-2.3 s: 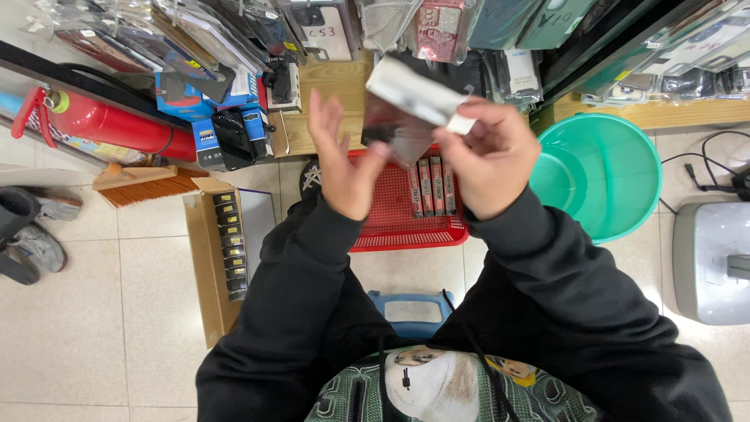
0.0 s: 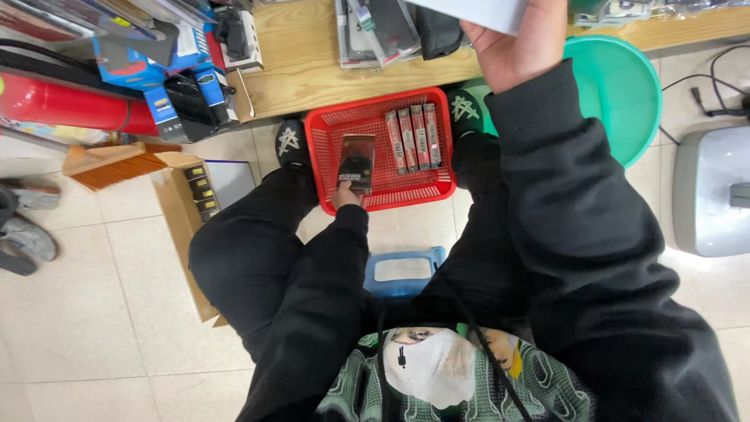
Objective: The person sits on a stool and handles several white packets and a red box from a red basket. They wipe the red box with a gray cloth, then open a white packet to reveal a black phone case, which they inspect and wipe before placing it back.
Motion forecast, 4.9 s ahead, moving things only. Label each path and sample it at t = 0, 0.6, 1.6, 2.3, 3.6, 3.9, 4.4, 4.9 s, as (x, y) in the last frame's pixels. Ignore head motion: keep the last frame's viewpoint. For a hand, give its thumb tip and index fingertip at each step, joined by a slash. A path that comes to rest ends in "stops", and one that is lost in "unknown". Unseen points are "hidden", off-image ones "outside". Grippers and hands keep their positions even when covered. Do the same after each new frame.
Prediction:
red and black retail box: (356, 162) (374, 157) (378, 161) hidden (378, 159) stops
stack of white packets: hidden (417, 10) (392, 72) (357, 82) (329, 63) (323, 61) (325, 62) (320, 56)
left hand: (349, 182)/(352, 184) (371, 177)/(362, 179) (360, 146)/(369, 147) (350, 96)/(367, 69) (292, 87)/(295, 70) (286, 69)/(294, 47) (262, 60)/(297, 46) (307, 68)/(301, 36)

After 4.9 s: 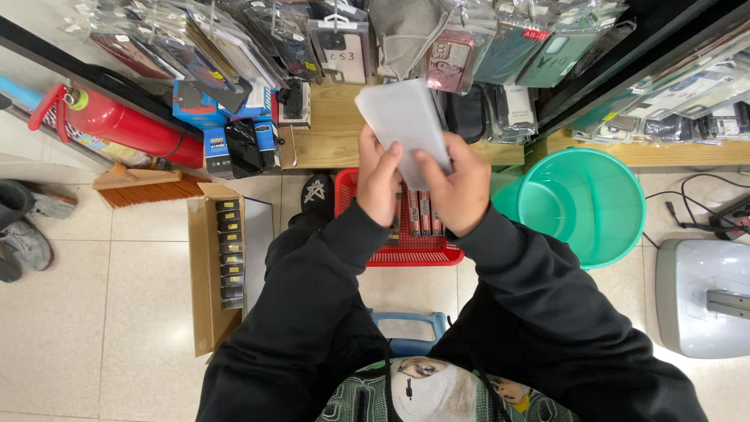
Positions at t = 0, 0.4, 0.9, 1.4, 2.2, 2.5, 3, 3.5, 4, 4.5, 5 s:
stack of white packets: (404, 131) hidden hidden hidden (419, 195) (423, 193) (422, 181) stops
left hand: (400, 138)/(386, 114) (381, 135)/(355, 111) (437, 166)/(323, 113) (421, 150)/(321, 103) (402, 164)/(387, 134) (396, 179)/(383, 150) (411, 201)/(403, 167) (412, 203)/(408, 171) (414, 210)/(412, 175) (411, 214)/(415, 184) (411, 214)/(416, 183)
right hand: (420, 152)/(427, 137) (397, 172)/(409, 142) (389, 181)/(393, 164) (392, 179)/(394, 162) (432, 210)/(438, 208) (438, 219)/(441, 220) (419, 215)/(448, 208) stops

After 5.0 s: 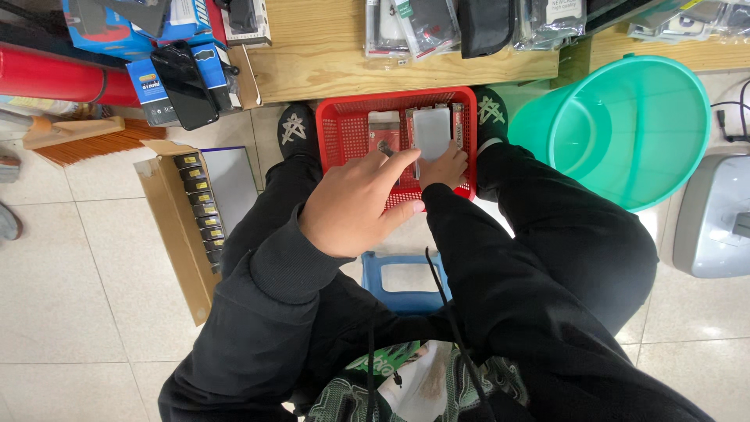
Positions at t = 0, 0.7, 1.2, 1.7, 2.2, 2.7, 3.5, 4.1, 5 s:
stack of white packets: (431, 137) (460, 263) stops
single white paper sleeve: hidden (375, 107) (424, 163) (411, 192) (416, 188) (438, 242) (490, 292) (443, 256) (415, 209)
black screen protector with wing logo: hidden hidden hidden hidden (412, 78) (457, 130) (621, 87) (470, 218) (430, 234)
left hand: (413, 205)/(418, 157) (366, 110)/(348, 101) (385, 159)/(447, 118) (396, 196)/(486, 159) (397, 182)/(460, 161) (408, 205)/(487, 201) (475, 290)/(546, 283) (405, 193)/(517, 207) (366, 168)/(471, 176)
right hand: (421, 161)/(452, 144) (384, 112)/(387, 106) (451, 164)/(458, 167) (406, 236)/(408, 250) (421, 249)/(412, 238) (563, 209)/(471, 100) outside (570, 117)/(487, 88) (488, 255)/(463, 130)

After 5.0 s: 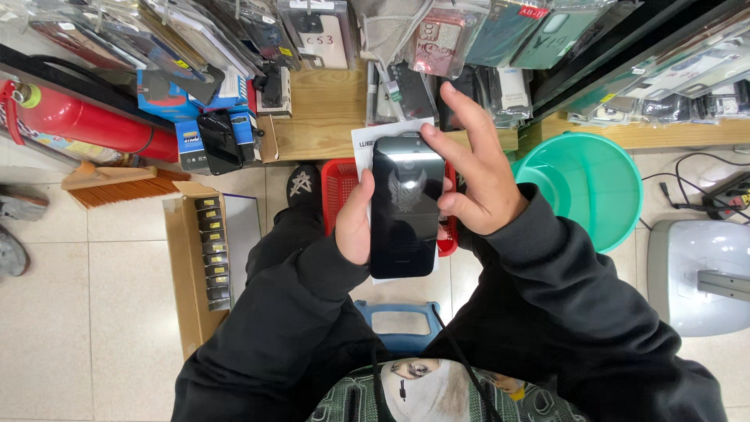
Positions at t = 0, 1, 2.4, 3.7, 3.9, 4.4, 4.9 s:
single white paper sleeve: (396, 197) (325, 157) (338, 165) (365, 176) (388, 193) (404, 206) (361, 174)
black screen protector with wing logo: (405, 206) (339, 163) (351, 169) (372, 171) (391, 195) (412, 209) (367, 170)
left hand: (363, 165)/(435, 173) (287, 135)/(371, 122) (300, 137)/(380, 134) (324, 149)/(404, 155) (353, 159)/(412, 150) (382, 173)/(427, 161) (322, 141)/(401, 152)
right hand: (442, 208)/(422, 127) (393, 251)/(376, 228) (380, 298)/(345, 251) (380, 293)/(343, 248) (398, 267)/(363, 213) (441, 217)/(416, 146) (375, 300)/(340, 249)

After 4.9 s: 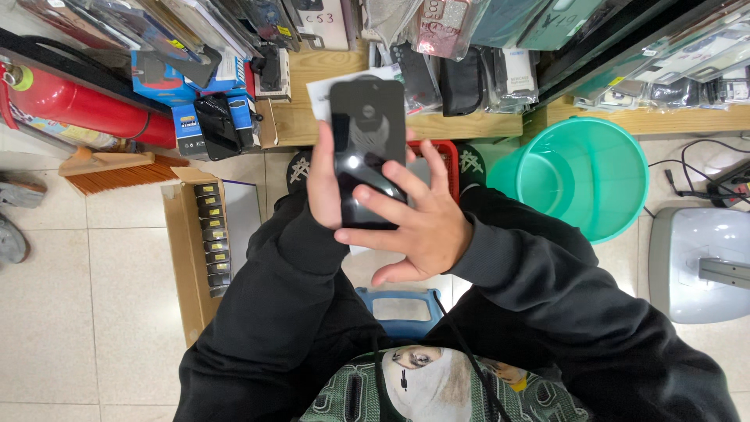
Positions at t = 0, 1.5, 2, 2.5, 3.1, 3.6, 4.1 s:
single white paper sleeve: (363, 158) (385, 181) (380, 170) (330, 133) (310, 128) (310, 133) (306, 137)
black screen protector with wing logo: (369, 154) (397, 185) (393, 174) (338, 134) (316, 122) (315, 129) (311, 134)
left hand: (323, 123)/(404, 135) (361, 166)/(422, 155) (352, 145)/(414, 140) (286, 111)/(365, 94) (260, 108)/(316, 73) (251, 117)/(317, 77) (244, 120)/(288, 70)
right hand: (377, 287)/(341, 235) (437, 192)/(434, 104) (442, 187)/(431, 99) (415, 210)/(384, 149) (401, 260)/(366, 199) (405, 241)/(379, 182) (414, 240)/(394, 172)

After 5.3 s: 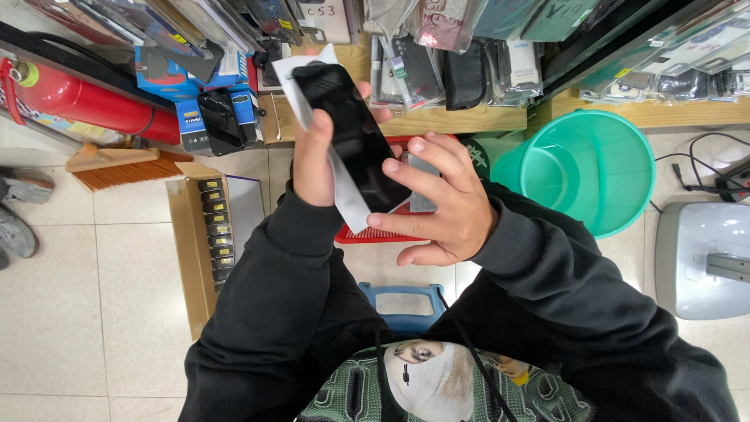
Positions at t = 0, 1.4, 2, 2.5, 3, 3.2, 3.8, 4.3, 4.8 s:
single white paper sleeve: (330, 147) (373, 153) (378, 157) (379, 158) (377, 156) (380, 155) (386, 154) (412, 166) (378, 168)
black screen protector with wing logo: (352, 137) (459, 159) (464, 167) (465, 158) (466, 150) (475, 153) (474, 148) (419, 141) (391, 143)
left hand: (320, 116)/(335, 72) (403, 154)/(360, 78) (408, 152)/(368, 82) (409, 148)/(371, 85) (403, 144)/(369, 86) (405, 145)/(369, 85) (416, 156)/(365, 90) (424, 163)/(393, 95) (342, 132)/(430, 132)
right hand: (407, 268)/(369, 222) (518, 97)/(463, 61) (525, 120)/(462, 83) (526, 100)/(467, 74) (531, 89)/(480, 51) (545, 96)/(483, 50) (545, 104)/(497, 49) (459, 136)/(474, 59) (487, 101)/(459, 74)

